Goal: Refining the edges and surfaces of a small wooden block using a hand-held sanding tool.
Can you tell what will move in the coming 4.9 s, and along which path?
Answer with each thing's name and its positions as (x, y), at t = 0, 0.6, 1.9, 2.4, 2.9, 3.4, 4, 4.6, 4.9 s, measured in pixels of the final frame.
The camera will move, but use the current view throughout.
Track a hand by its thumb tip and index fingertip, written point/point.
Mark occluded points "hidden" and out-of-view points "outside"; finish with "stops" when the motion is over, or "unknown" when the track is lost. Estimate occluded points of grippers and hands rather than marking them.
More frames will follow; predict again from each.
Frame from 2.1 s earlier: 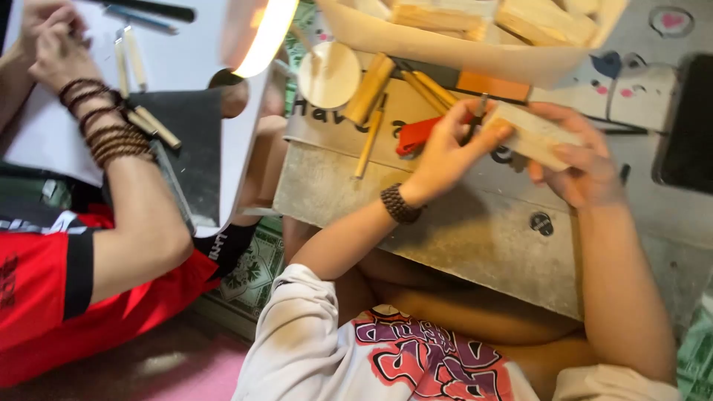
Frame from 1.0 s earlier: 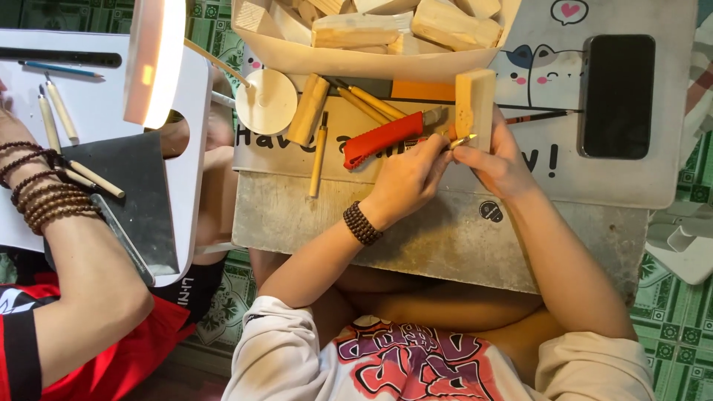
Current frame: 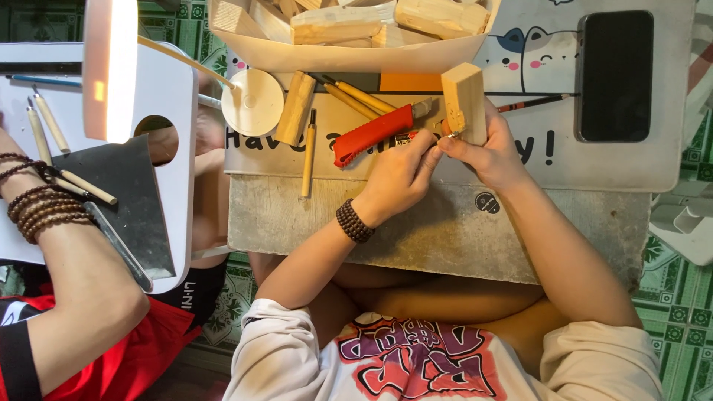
small wooden block with pencil markings: (465, 102) (456, 101) (468, 99) (468, 103) (462, 109) (465, 116) stops
dark-handled carving knife with brass tip: (435, 144) (427, 138) (408, 121) (409, 121) (428, 129) (440, 135) (439, 138) stops
left hand: (439, 149)/(436, 153) (432, 145)/(427, 148) (408, 114)/(424, 121) (408, 116)/(416, 81) (424, 134)/(422, 94) (447, 144)/(442, 151) (447, 144)/(444, 154) (439, 151)/(436, 152) (437, 148)/(435, 149)
right hand: (440, 140)/(449, 106) (435, 129)/(445, 126) (471, 103)/(462, 98) (474, 104)/(455, 94) (451, 130)/(453, 93) (443, 137)/(455, 101) (443, 135)/(460, 99) (444, 125)/(464, 83) (442, 122)/(465, 85)

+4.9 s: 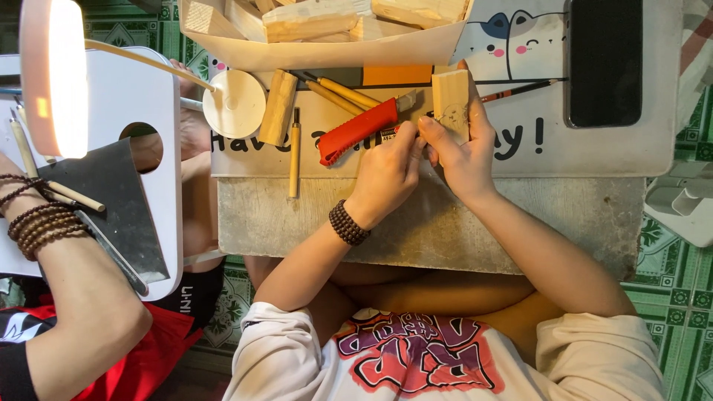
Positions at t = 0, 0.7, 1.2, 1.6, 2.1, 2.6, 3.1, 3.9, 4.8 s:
small wooden block with pencil markings: (451, 108) (447, 108) (453, 104) (446, 110) (449, 113) (443, 114) (442, 117) (429, 112) (434, 107)
dark-handled carving knife with brass tip: (419, 134) (421, 139) (414, 139) (415, 137) (415, 137) (409, 137) (414, 142) (389, 128) (385, 122)
left hand: (421, 143)/(419, 144) (422, 143)/(409, 162) (417, 141)/(414, 160) (418, 141)/(418, 157) (420, 142)/(416, 152) (418, 143)/(409, 153) (417, 139)/(408, 164) (410, 129)/(408, 128) (404, 124)/(404, 122)
right hand: (424, 116)/(445, 76) (422, 145)/(435, 68) (434, 136)/(451, 90) (431, 137)/(435, 89) (420, 135)/(432, 94) (419, 134)/(431, 105) (420, 153)/(429, 99) (412, 142)/(433, 78) (425, 135)/(438, 75)

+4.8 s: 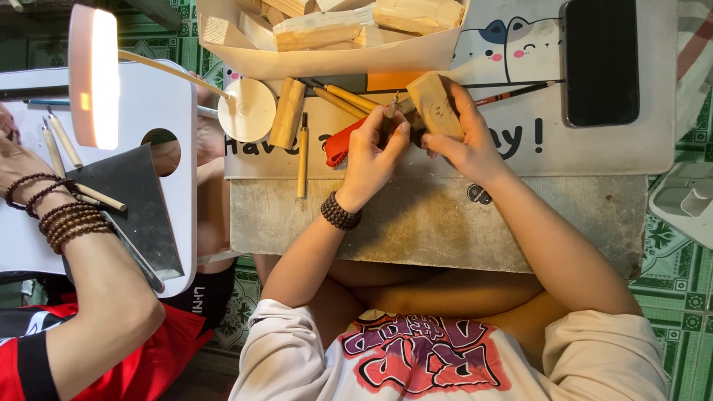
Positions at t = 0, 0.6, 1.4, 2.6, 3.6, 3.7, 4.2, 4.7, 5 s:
small wooden block with pencil markings: (436, 108) (445, 105) (450, 105) (451, 107) (453, 104) (455, 103) (455, 104) (465, 93) (452, 105)
dark-handled carving knife with brass tip: (389, 123) (417, 129) (424, 132) (421, 132) (422, 131) (423, 131) (425, 131) (415, 135) (422, 135)
left hand: (407, 124)/(407, 122) (417, 136)/(418, 137) (421, 144)/(418, 146) (422, 139)/(416, 150) stops
right hand: (428, 134)/(439, 77) (434, 131)/(440, 67) (427, 129)/(454, 65) (426, 122)/(455, 76) (425, 118)/(463, 73) (426, 117)/(463, 74) (428, 110)/(460, 76) (447, 122)/(472, 80) (434, 142)/(458, 87)

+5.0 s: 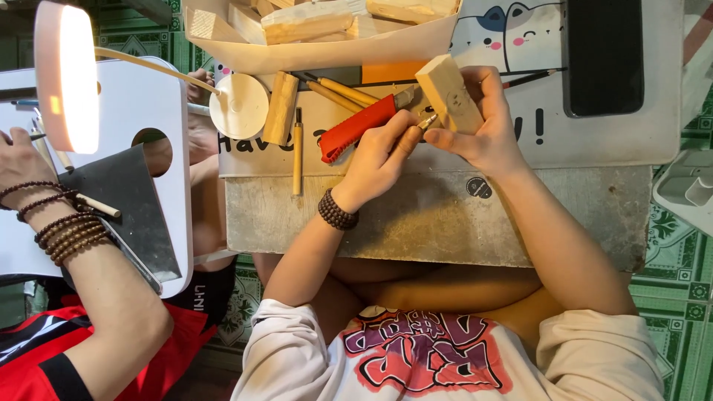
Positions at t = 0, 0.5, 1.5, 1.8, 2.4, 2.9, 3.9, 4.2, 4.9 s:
small wooden block with pencil markings: (450, 97) (446, 107) (431, 103) (450, 90) (459, 86) (454, 88) (447, 87) (447, 86) (444, 94)
dark-handled carving knife with brass tip: (419, 128) (417, 133) (393, 126) (395, 123) (427, 129) (426, 131) (420, 124) (421, 124) (392, 108)
left hand: (417, 131)/(414, 140) (412, 135)/(410, 143) (417, 126)/(408, 135) (404, 126)/(407, 119) (429, 140)/(424, 134) (425, 141)/(420, 136) (406, 134)/(409, 133) (406, 131)/(409, 134) (396, 107)/(406, 127)
right hand: (432, 135)/(456, 78) (433, 136)/(427, 84) (440, 116)/(433, 79) (467, 89)/(447, 72) (440, 136)/(447, 79) (428, 131)/(439, 85) (424, 113)/(452, 59) (424, 112)/(447, 65) (454, 87)/(439, 69)

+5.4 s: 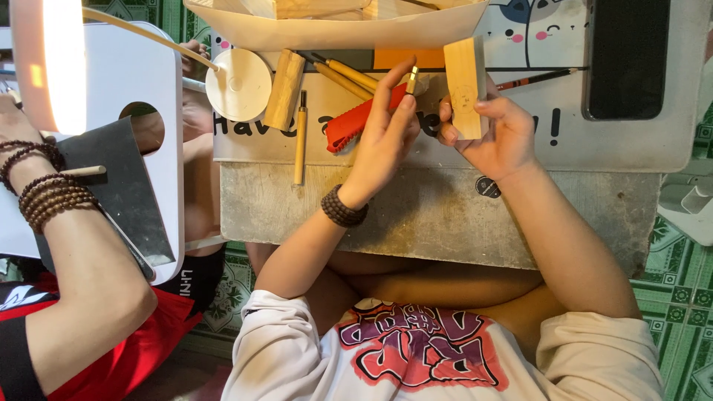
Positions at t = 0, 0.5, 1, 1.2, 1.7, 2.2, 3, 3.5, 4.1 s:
small wooden block with pencil markings: (466, 89) (468, 86) (484, 82) (468, 94) (454, 123) (450, 85) (463, 86) (473, 88) (476, 92)
dark-handled carving knife with brass tip: (409, 95) (441, 126) (415, 126) (402, 114) (407, 112) (421, 115) (429, 121) (432, 123) (435, 129)
left hand: (411, 100)/(412, 61) (445, 134)/(432, 133) (449, 139)/(434, 113) (424, 123)/(415, 88) (425, 137)/(417, 88) (422, 122)/(423, 112) (428, 129)/(416, 133) (426, 134)/(418, 135) (429, 138)/(429, 138)
right hand: (477, 106)/(451, 75) (462, 126)/(456, 67) (496, 92)/(461, 68) (496, 110)/(453, 79) (472, 150)/(436, 90) (468, 99)/(444, 70) (445, 123)/(471, 50) (430, 125)/(499, 41) (432, 125)/(488, 52)

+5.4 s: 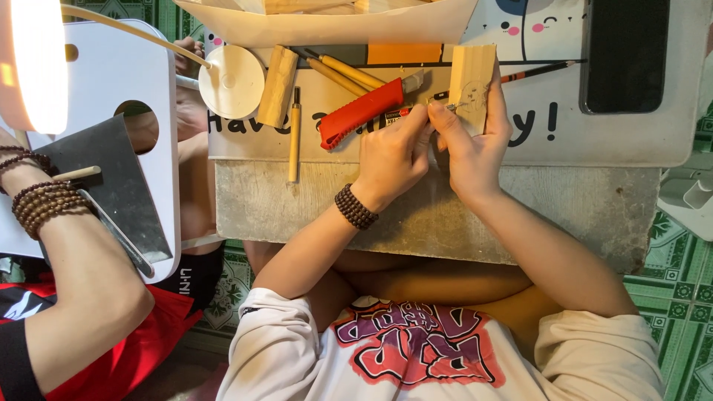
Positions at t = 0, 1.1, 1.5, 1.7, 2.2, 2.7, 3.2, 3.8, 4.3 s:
small wooden block with pencil markings: (471, 89) (454, 96) (478, 107) (477, 108) (490, 77) (484, 83) (475, 82) (464, 75) (464, 74)
dark-handled carving knife with brass tip: (431, 118) (399, 109) (400, 116) (411, 127) (416, 121) (440, 124) (441, 127) (434, 115) (432, 112)
left hand: (424, 125)/(423, 127) (403, 116)/(408, 100) (433, 136)/(424, 93) (443, 149)/(428, 131) (414, 131)/(424, 120) (440, 136)/(432, 136) (441, 135)/(435, 133) (429, 125)/(418, 129) (412, 125)/(418, 123)
right hand: (434, 105)/(479, 59) (445, 130)/(445, 80) (477, 136)/(484, 93) (478, 124)/(486, 64) (517, 60)/(464, 60) (466, 140)/(455, 56) (443, 133)/(448, 80) (432, 108)/(476, 26) (432, 101)/(474, 29)

